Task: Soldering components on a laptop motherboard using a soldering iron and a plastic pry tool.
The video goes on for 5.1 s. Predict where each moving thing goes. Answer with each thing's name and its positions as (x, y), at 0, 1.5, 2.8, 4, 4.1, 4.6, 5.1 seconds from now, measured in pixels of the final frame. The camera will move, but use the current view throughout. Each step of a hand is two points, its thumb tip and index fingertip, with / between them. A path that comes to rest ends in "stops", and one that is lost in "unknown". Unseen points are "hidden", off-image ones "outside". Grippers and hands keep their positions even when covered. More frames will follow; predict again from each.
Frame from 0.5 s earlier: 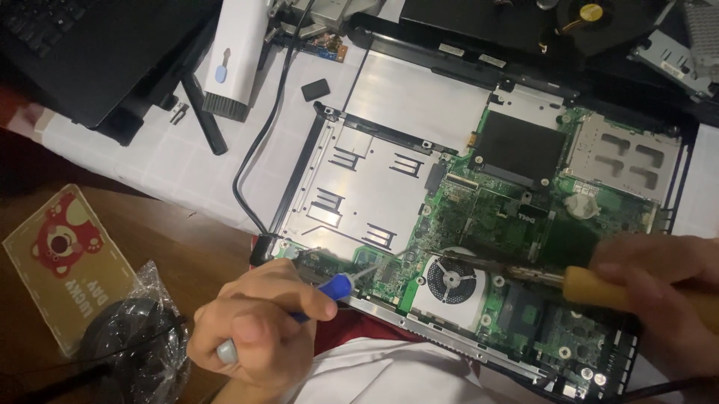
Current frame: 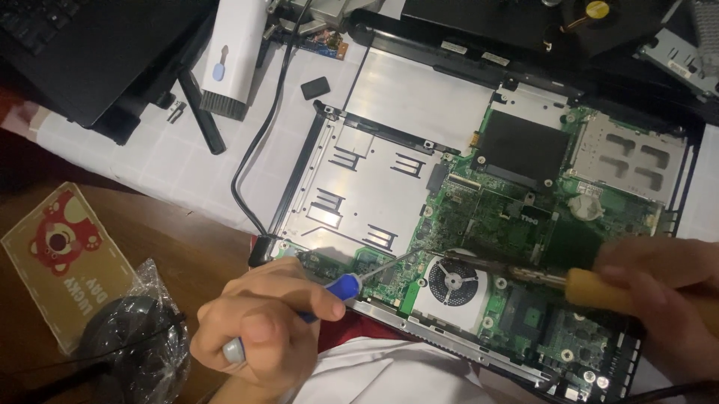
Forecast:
blue-handled screwdriver: (315, 304) (326, 315) (346, 327) (364, 344) (371, 350) (374, 348) (348, 344)
left hand: (262, 314)/(288, 319) (311, 325)/(331, 341) (340, 340)/(362, 359) (399, 384)/(387, 386) (399, 375)/(398, 376) (394, 370)/(397, 379) (375, 379)/(355, 390)
right hand: (626, 291)/(606, 270) (619, 296)/(612, 265) (613, 289)/(608, 269) (633, 274)/(614, 275) (633, 270)/(613, 274) (638, 269)/(613, 275) (643, 269)/(615, 274)

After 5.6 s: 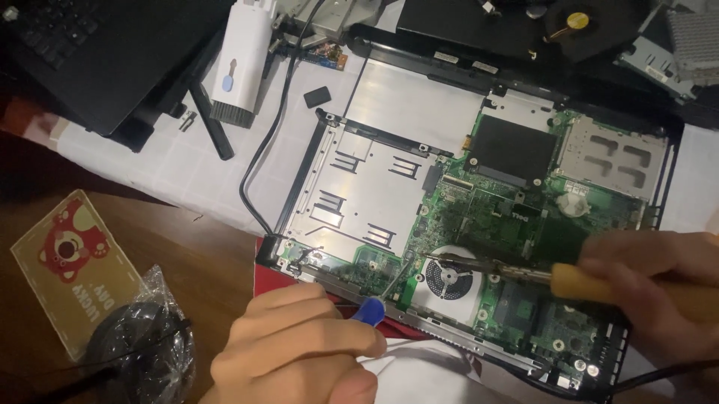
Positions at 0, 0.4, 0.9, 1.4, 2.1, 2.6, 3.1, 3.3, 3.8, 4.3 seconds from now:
blue-handled screwdriver: (354, 332) (383, 347) (393, 363) (382, 348) (331, 218) (341, 185) (334, 178) stops
left hand: (374, 360)/(353, 370) (414, 384)/(410, 371) outside/(413, 394) (408, 363)/(392, 373) (347, 170)/(351, 220) (365, 110)/(338, 176) (351, 105)/(331, 170) (352, 105)/(336, 170) stops
right hand: (613, 261)/(585, 265) (605, 257)/(582, 268) (608, 254)/(584, 267) (611, 258)/(587, 268) (602, 247)/(582, 262) (609, 254)/(587, 269) (602, 258)/(589, 269) (605, 256)/(583, 265) (606, 256)/(585, 260) (612, 255)/(586, 257)

